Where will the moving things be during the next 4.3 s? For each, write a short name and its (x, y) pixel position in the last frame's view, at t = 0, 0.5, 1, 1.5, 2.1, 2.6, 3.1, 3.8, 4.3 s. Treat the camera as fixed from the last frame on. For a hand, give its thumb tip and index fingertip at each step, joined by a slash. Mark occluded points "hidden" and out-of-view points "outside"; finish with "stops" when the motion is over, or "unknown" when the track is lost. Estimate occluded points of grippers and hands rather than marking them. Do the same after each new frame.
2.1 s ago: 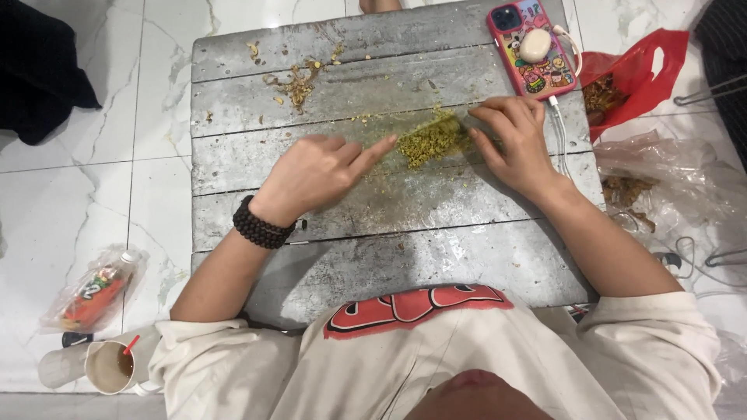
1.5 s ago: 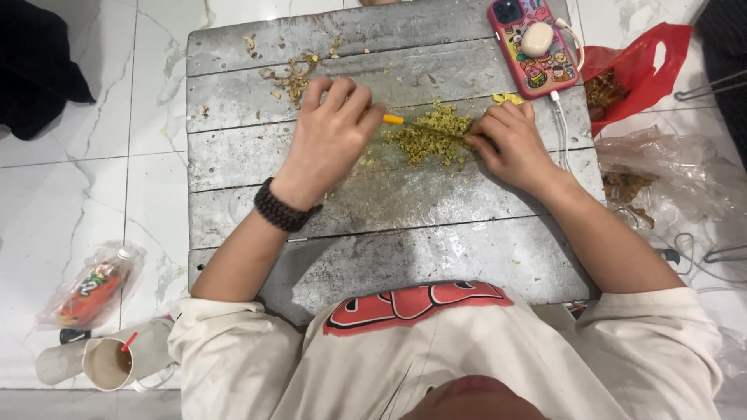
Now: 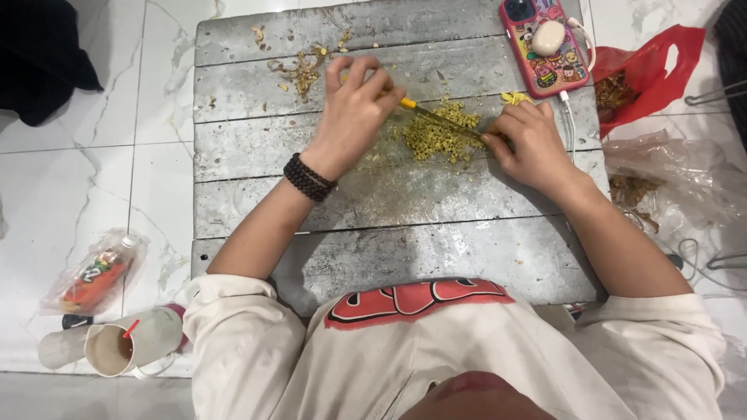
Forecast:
yellow-handled knife: (425, 112) (421, 118) (415, 128) (422, 128) (417, 131) (420, 129) (425, 119) (422, 121) (424, 126)
left hand: (405, 110)/(402, 92) (392, 115)/(389, 103) (377, 124)/(380, 116) (383, 118)/(388, 118) (383, 122)/(388, 121) (392, 118)/(396, 119) (392, 116)/(396, 104) (400, 126)/(385, 113) (388, 112)/(391, 114)

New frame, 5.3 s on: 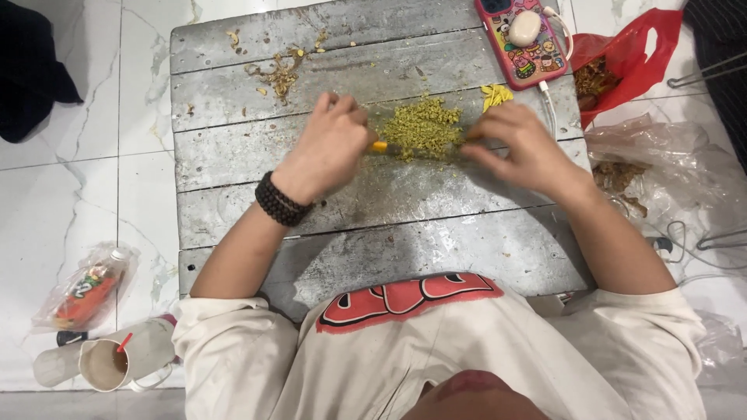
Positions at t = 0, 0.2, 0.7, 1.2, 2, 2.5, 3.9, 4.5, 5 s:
yellow-handled knife: (400, 150) (400, 155) (398, 141) (400, 135) (398, 145) (396, 153) (403, 133) (407, 131) (399, 138)
left hand: (364, 143)/(367, 147) (364, 153)/(369, 151) (366, 136)/(370, 135) (365, 120)/(369, 126) (358, 136)/(365, 140) (355, 153)/(362, 153) (368, 124)/(372, 126) (370, 122)/(377, 124) (365, 127)/(367, 132)
right hand: (467, 150)/(470, 144) (456, 157)/(462, 151) (449, 143)/(457, 139) (450, 142)/(459, 137) (448, 144)/(456, 140) (446, 145)/(457, 141) (453, 142)/(464, 140) stops

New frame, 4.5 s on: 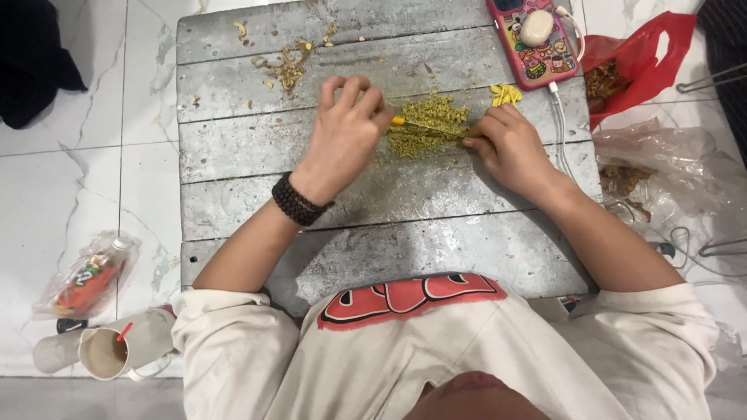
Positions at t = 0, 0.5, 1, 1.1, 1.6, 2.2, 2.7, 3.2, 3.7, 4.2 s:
yellow-handled knife: (416, 125) (407, 132) (404, 133) (406, 130) (406, 134) (406, 130) (410, 121) (407, 126) (402, 132) (403, 123)
left hand: (378, 115)/(386, 117) (373, 120)/(376, 125) (374, 123)/(377, 125) (372, 118)/(375, 120) (369, 128)/(375, 128) (372, 120)/(380, 117) (375, 111)/(382, 109) (369, 112)/(374, 113) (371, 125)/(372, 124) (367, 110)/(370, 110)

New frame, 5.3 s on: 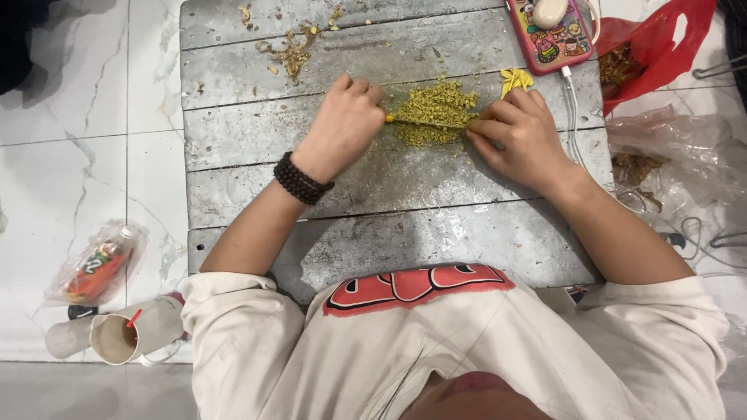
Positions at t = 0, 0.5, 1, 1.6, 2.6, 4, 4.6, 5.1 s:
yellow-handled knife: (406, 120) (409, 138) (410, 124) (412, 131) (412, 128) (409, 128) stops
left hand: (371, 121)/(367, 118) (375, 132)/(379, 134) (374, 112)/(380, 112) (376, 132)/(384, 114) (379, 130)/(386, 115) (376, 129)/(383, 116) (367, 113)/(384, 108) (369, 116)/(376, 118)
right hand: (471, 132)/(469, 125) (471, 131)/(471, 128) (466, 132)/(471, 128) (609, 56)/(610, 93) (627, 47)/(617, 92) (446, 214)/(447, 215) (463, 134)/(472, 129) (464, 131)/(470, 128)

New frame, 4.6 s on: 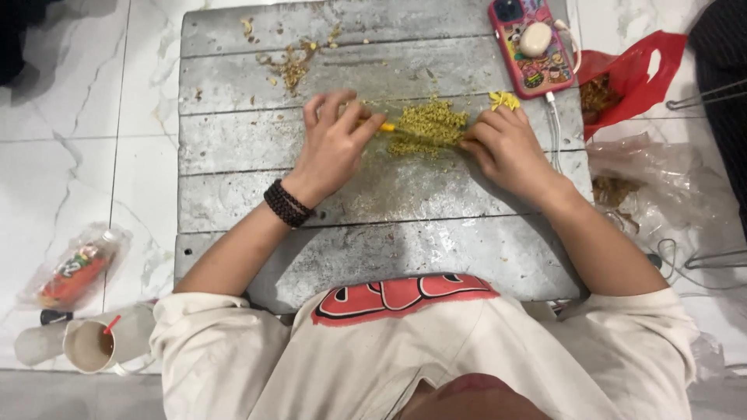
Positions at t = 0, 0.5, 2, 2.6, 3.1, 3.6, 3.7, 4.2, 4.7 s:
yellow-handled knife: (406, 132) (403, 135) (411, 149) (402, 138) (404, 129) (403, 131) (401, 140) (407, 135) (408, 134)
left hand: (366, 123)/(382, 119) (368, 127)/(375, 128) (393, 145)/(390, 146) (373, 139)/(368, 130) (374, 125)/(370, 121) (367, 130)/(369, 127) (365, 139)/(366, 136) (369, 128)/(373, 125) (371, 121)/(376, 124)

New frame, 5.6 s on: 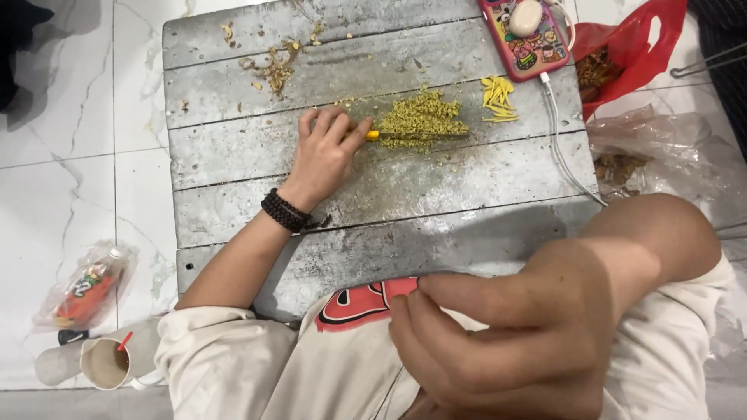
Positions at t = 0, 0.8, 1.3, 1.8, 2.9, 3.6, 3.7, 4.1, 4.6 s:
left hand: (359, 137)/(370, 117) (353, 129)/(363, 123) (355, 147)/(364, 144) (355, 122)/(362, 111) (356, 132)/(358, 120) (360, 145)/(364, 144) (357, 137)/(363, 134) (357, 132)/(363, 133) (355, 126)/(359, 127)
right hand: (407, 363)/(397, 338) (498, 334)/(486, 364) (444, 136)/(450, 131) (454, 126)/(460, 122) (452, 133)/(460, 132) (456, 131)/(468, 128) stops

